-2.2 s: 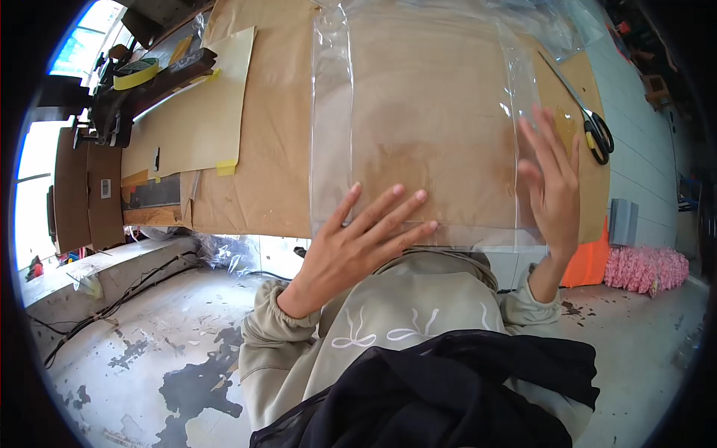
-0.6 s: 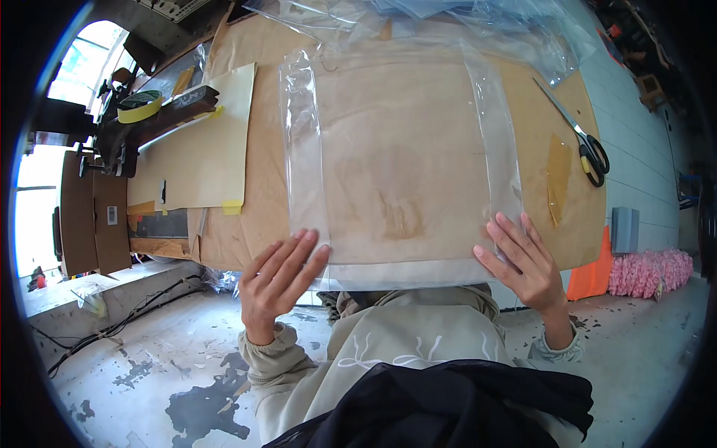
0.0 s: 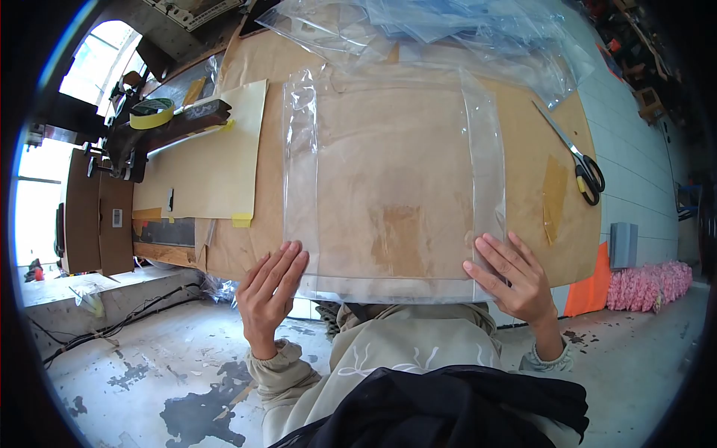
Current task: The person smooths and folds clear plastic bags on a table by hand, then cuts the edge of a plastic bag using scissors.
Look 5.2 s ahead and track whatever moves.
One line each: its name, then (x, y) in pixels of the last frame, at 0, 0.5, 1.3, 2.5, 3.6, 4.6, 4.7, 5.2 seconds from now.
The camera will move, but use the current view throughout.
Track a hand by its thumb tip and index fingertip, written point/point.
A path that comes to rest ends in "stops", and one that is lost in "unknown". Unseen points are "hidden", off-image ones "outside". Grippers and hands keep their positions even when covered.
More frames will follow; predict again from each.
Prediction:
clear plastic bag: (393, 183) (393, 180) (394, 178) (399, 164) (394, 171) (396, 158) stops
black phone with pink bead strap: (257, 17) (257, 17) (257, 17) (268, 3) outside hidden hidden hidden
left hand: (295, 267)/(303, 253) (275, 265)/(286, 244) (252, 84)/(253, 90) (268, 29)/(235, 26) outside unknown
right hand: (487, 279)/(469, 264) (511, 254)/(498, 243) (518, 232)/(501, 205) (515, 228)/(503, 201) (515, 223)/(505, 200) stops

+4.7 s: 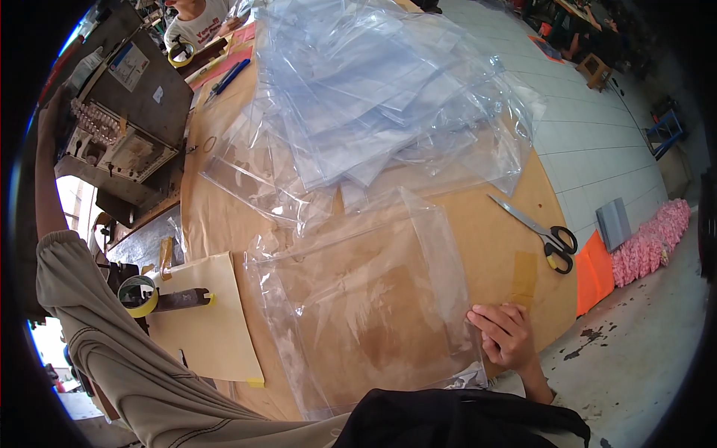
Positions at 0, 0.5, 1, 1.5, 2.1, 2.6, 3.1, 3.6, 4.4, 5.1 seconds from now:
clear plastic bag: (367, 308) (367, 308) (369, 316) (397, 332) (407, 339) (405, 336) (403, 328) stops
right hand: (489, 333)/(472, 316) (488, 334)/(472, 316) (488, 332)/(473, 314) (497, 286)/(488, 269) (465, 290)/(462, 249) (401, 230)/(408, 223) (404, 219)/(417, 216) (394, 292)/(376, 238) unknown

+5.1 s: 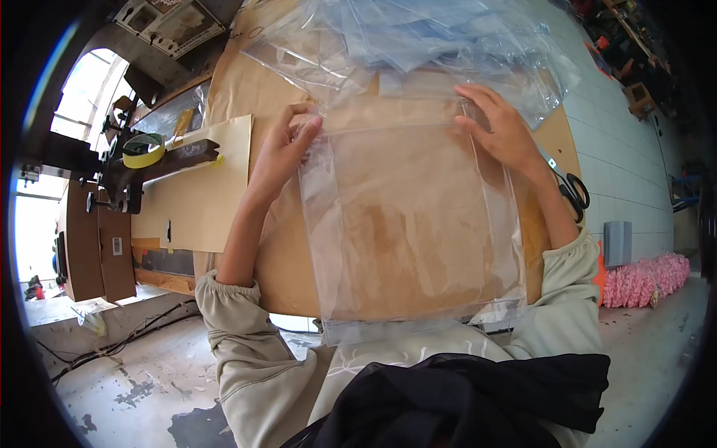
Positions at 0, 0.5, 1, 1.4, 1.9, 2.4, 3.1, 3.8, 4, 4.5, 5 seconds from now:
clear plastic bag: (410, 218) (412, 230) (353, 218) (351, 225) (322, 222) (258, 102) (300, 74) (301, 69) (296, 65) (303, 161) (387, 228)
pile of bluish clear plastic bags: (423, 41) (423, 41) (423, 41) (423, 41) (444, 29) (458, 33) stops
left hand: (322, 126)/(316, 123) (342, 304)/(309, 250) (255, 267)/(252, 233) (257, 273)/(252, 245) (223, 290)/(216, 258) (158, 111)/(152, 82) (234, 91)/(238, 72) (220, 85)/(228, 60) (218, 74)/(222, 58) (294, 236)/(239, 150) (412, 405)/(456, 364)
right hand: (459, 124)/(460, 92) (509, 234)/(513, 197) (471, 225)/(461, 199) (369, 116)/(361, 85) (394, 81)/(388, 68) (456, 106)/(449, 92) (465, 105)/(450, 94) (464, 104)/(447, 94) (453, 107)/(441, 93) (460, 109)/(443, 89) (504, 274)/(503, 241)

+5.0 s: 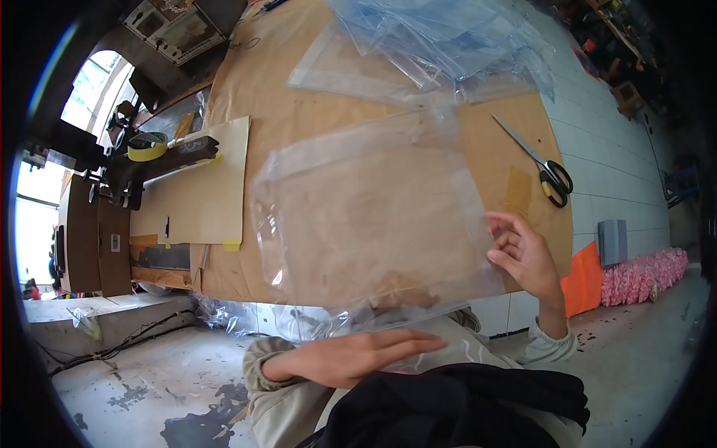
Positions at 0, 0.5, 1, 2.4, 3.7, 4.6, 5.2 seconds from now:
clear plastic bag: (375, 218) (408, 235) (390, 190) (381, 168) (388, 192) stops
clear plastic bag: hidden hidden hidden (419, 43) (401, 146) (391, 140) (392, 142)
pile of bluish clear plastic bags: (431, 43) (431, 43) (431, 43) (406, 32) (399, 16) stops
left hand: (403, 387)/(447, 340) (381, 198)/(374, 149) (375, 165)/(375, 120) (381, 157)/(379, 115) (299, 105)/(299, 95) (295, 99)/(302, 92) (311, 56)/(309, 43)
right hand: (491, 256)/(487, 224) (462, 195)/(463, 150) (444, 164)/(445, 127) (381, 78)/(375, 39) (488, 109)/(494, 94) (507, 80)/(498, 86) (517, 74)/(508, 49)

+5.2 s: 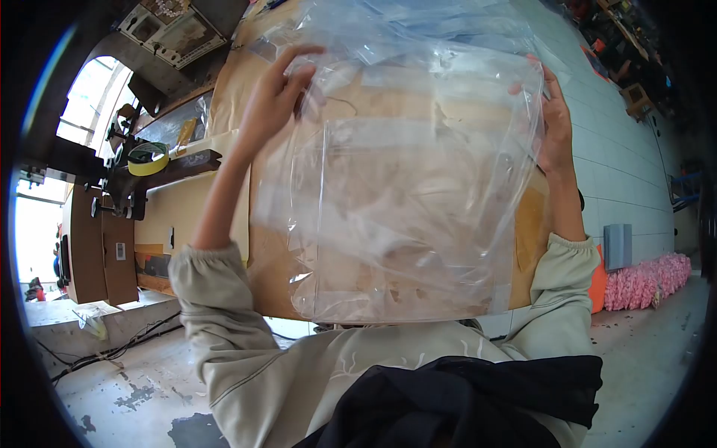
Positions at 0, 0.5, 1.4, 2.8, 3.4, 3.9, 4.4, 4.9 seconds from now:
clear plastic bag: (403, 162) (356, 169) (367, 165) (415, 200) (433, 214) (433, 186) (452, 188) (458, 202)
left hand: (316, 67)/(314, 51) (441, 129)/(418, 123) (378, 101)/(370, 111) (405, 332)/(412, 308) (385, 351)/(296, 325) (385, 281)/(387, 272) (403, 284)/(380, 275) (411, 291)/(407, 273)
right hand: (537, 93)/(528, 63) (454, 129)/(476, 82) (468, 145)/(460, 167) (574, 219)/(582, 205) (454, 301)/(478, 275) (477, 256)/(498, 236) (468, 283)/(484, 244) (466, 260)/(484, 247)

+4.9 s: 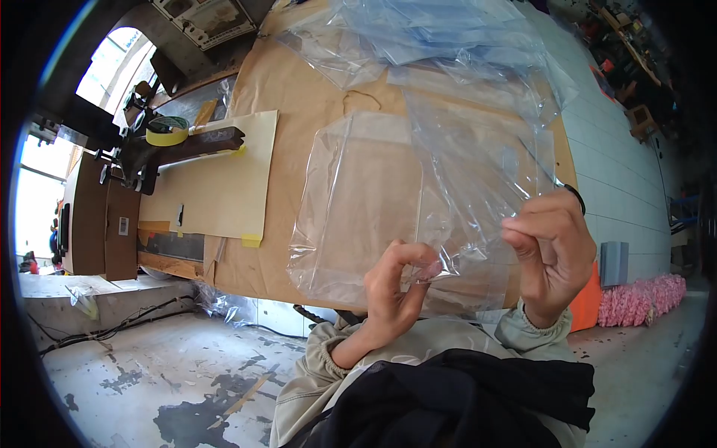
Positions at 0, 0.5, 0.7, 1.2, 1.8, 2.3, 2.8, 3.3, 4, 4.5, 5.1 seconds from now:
clear plastic bag: (482, 185) (483, 184) (484, 185) (482, 188) (482, 199) (465, 208) (449, 218) (438, 184) (415, 141) (418, 165) (426, 158)
left hand: (429, 273)/(429, 253) (441, 271)/(449, 223) (443, 269)/(457, 224) (458, 264)/(464, 227) (429, 277)/(426, 272) (384, 294)/(377, 280) (379, 194)/(389, 198) (357, 127)/(369, 143) (333, 101)/(341, 121) (330, 134)/(343, 127) (343, 120)/(346, 131)
right hand: (492, 232)/(509, 218) (481, 269)/(483, 243) (498, 262)/(506, 252) (479, 236)/(497, 223) (433, 286)/(441, 283) (437, 365)/(443, 299) (534, 190)/(533, 188) (531, 113)/(536, 107) (504, 113)/(508, 107) (499, 110)/(497, 113) (522, 105)/(515, 114)

